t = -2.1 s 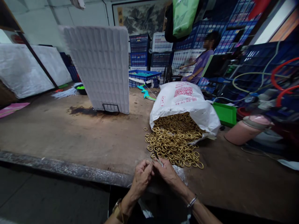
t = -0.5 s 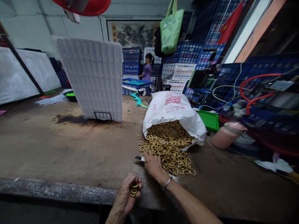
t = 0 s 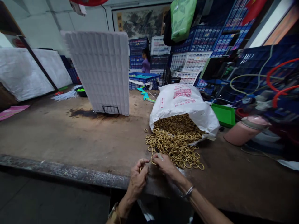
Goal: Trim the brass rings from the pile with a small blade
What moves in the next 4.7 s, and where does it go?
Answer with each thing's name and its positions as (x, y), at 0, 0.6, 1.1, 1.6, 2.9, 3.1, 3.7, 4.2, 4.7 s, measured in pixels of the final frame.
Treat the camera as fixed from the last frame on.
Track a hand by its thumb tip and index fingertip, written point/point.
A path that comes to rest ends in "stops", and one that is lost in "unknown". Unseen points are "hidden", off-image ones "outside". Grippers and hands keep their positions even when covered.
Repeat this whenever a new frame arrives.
small knife with pale handle: (160, 157) (158, 163) (160, 163) (152, 169) (157, 162) (156, 162) (152, 169) (151, 170) (150, 153)
handful of brass rings: (141, 169) (142, 172) hidden hidden hidden hidden hidden hidden (141, 181)
brass ring: (154, 161) (151, 169) (151, 169) hidden (149, 167) (149, 169) (147, 167) (146, 169) (145, 172)
left hand: (150, 166)/(149, 162) (151, 167)/(151, 172) (149, 168)/(150, 174) (149, 168)/(148, 175) (146, 165)/(147, 169) (149, 165)/(148, 172) (147, 165)/(147, 171) (148, 167)/(147, 173) (142, 167)/(144, 173)
right hand: (154, 159)/(154, 161) (152, 163)/(153, 169) (154, 162)/(154, 169) (160, 172)/(155, 170) (151, 163)/(152, 165) (151, 163)/(152, 167) (157, 175)/(152, 172) (157, 174)/(152, 170) (154, 157)/(152, 154)

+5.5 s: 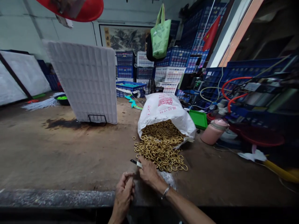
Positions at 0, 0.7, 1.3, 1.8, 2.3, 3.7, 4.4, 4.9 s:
small knife with pale handle: (137, 163) (146, 170) (145, 170) (144, 173) (146, 178) (136, 159) (142, 175) (143, 170)
brass ring: hidden (140, 182) (139, 180) (138, 180) (138, 179) hidden (137, 176) (137, 178)
left hand: (135, 176)/(133, 174) (138, 182)/(140, 183) (138, 179)/(139, 185) (138, 179)/(138, 187) (136, 179)/(136, 185) (130, 175)/(130, 180) (135, 175)/(136, 179) (137, 177)/(138, 183)
right hand: (143, 169)/(138, 164) (140, 178)/(140, 180) (140, 172)/(141, 184) (138, 175)/(140, 183) (143, 178)/(142, 184) (141, 161)/(139, 157) (140, 176)/(138, 178) (138, 173)/(140, 179)

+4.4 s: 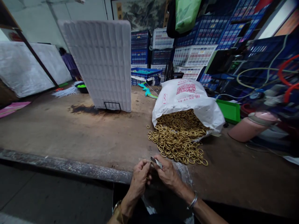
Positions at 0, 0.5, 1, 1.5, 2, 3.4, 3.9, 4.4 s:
small knife with pale handle: (157, 162) (158, 158) (160, 158) (154, 165) (155, 166) (165, 158) (158, 160) (168, 161)
left hand: (150, 162)/(151, 165) (152, 164)/(152, 169) (151, 163)/(151, 170) (150, 163)/(149, 169) (150, 162)/(150, 168) (162, 206)/(161, 209) (161, 186)/(162, 182) (170, 201)/(170, 210)
right hand: (154, 163)/(152, 164) (153, 160)/(154, 166) (156, 160)/(155, 165) (161, 171)/(155, 168) (162, 171)/(157, 168) (165, 160)/(165, 159) (165, 161)/(161, 160) (166, 163)/(164, 164)

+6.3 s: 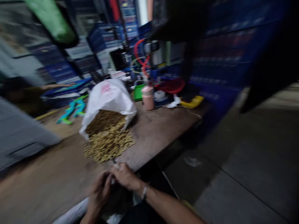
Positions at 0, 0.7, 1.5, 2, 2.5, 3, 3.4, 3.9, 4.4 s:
small knife with pale handle: (115, 164) (110, 169) (105, 187) (108, 153) (108, 150) (102, 173) (101, 170) (103, 176) (103, 168)
handful of brass rings: hidden (98, 187) (93, 193) (89, 197) (87, 202) hidden hidden hidden (78, 213)
brass ring: hidden hidden hidden hidden hidden (93, 181) (92, 183) (93, 183) (84, 189)
left hand: (112, 176)/(111, 179) (92, 187)/(99, 194) (90, 189)/(94, 196) (87, 194)/(93, 196) (87, 186)/(92, 191) (89, 182)/(91, 187) (88, 183)/(92, 190) (84, 185)/(91, 191) (78, 191)/(88, 193)
right hand: (111, 171)/(113, 176) (105, 174)/(106, 180) (111, 184)/(107, 186) (110, 153)/(109, 151) (109, 151)/(110, 150) (96, 179)/(99, 180) (94, 176)/(99, 182) (103, 179)/(102, 183) (108, 169)/(105, 169)

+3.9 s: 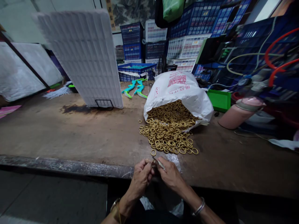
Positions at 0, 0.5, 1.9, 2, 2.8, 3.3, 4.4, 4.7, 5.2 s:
small knife with pale handle: (158, 162) (158, 155) (161, 157) (160, 157) (153, 164) (161, 143) (162, 153) (159, 154) (157, 157)
brass ring: (153, 152) (153, 152) (152, 162) (151, 162) (144, 161) (150, 169) hidden hidden hidden
left hand: (152, 161)/(152, 169) (149, 163)/(152, 169) (153, 163)/(153, 167) (153, 162)/(153, 169) (149, 161)/(149, 167) (149, 165)/(152, 172) (153, 160)/(155, 156) (152, 162)/(153, 161) (151, 161)/(152, 168)
right hand: (159, 165)/(157, 168) (162, 159)/(159, 157) (152, 158)/(154, 162) (152, 158)/(154, 164) (159, 169)/(153, 167) (163, 146)/(163, 145) (154, 158)/(155, 158) (152, 162)/(152, 160) (151, 157)/(151, 162)

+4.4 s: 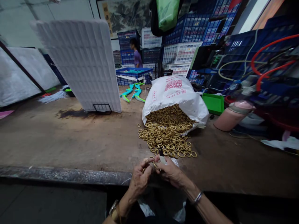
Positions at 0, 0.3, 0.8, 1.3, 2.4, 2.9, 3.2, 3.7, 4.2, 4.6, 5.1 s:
small knife with pale handle: (162, 157) (159, 159) (157, 162) (153, 168) (152, 160) (156, 163) (155, 163) (152, 170) (159, 155) (156, 151) (161, 156)
handful of brass rings: hidden hidden hidden hidden (138, 178) hidden hidden hidden (145, 184) (140, 182) (139, 183)
brass ring: (153, 164) (154, 169) (151, 166) (148, 167) hidden hidden hidden hidden hidden hidden hidden
brass ring: hidden (151, 159) (151, 159) (151, 159) hidden (148, 166) (149, 167) (147, 168) (149, 170) hidden hidden
left hand: (153, 165)/(155, 160) (152, 167)/(154, 166) (152, 166)/(152, 173) (149, 164)/(148, 169) (140, 164)/(141, 169) (149, 165)/(149, 171) (149, 165)/(149, 173) (148, 165)/(147, 171) (147, 170)/(149, 176) (142, 168)/(145, 169) (143, 165)/(142, 173)
right hand: (154, 163)/(156, 163) (152, 167)/(152, 165) (151, 162)/(152, 167) (159, 174)/(153, 171) (156, 163)/(153, 159) (150, 163)/(151, 168) (149, 163)/(150, 168) (158, 175)/(152, 173) (163, 159)/(160, 158) (160, 154)/(158, 153) (156, 158)/(157, 162)

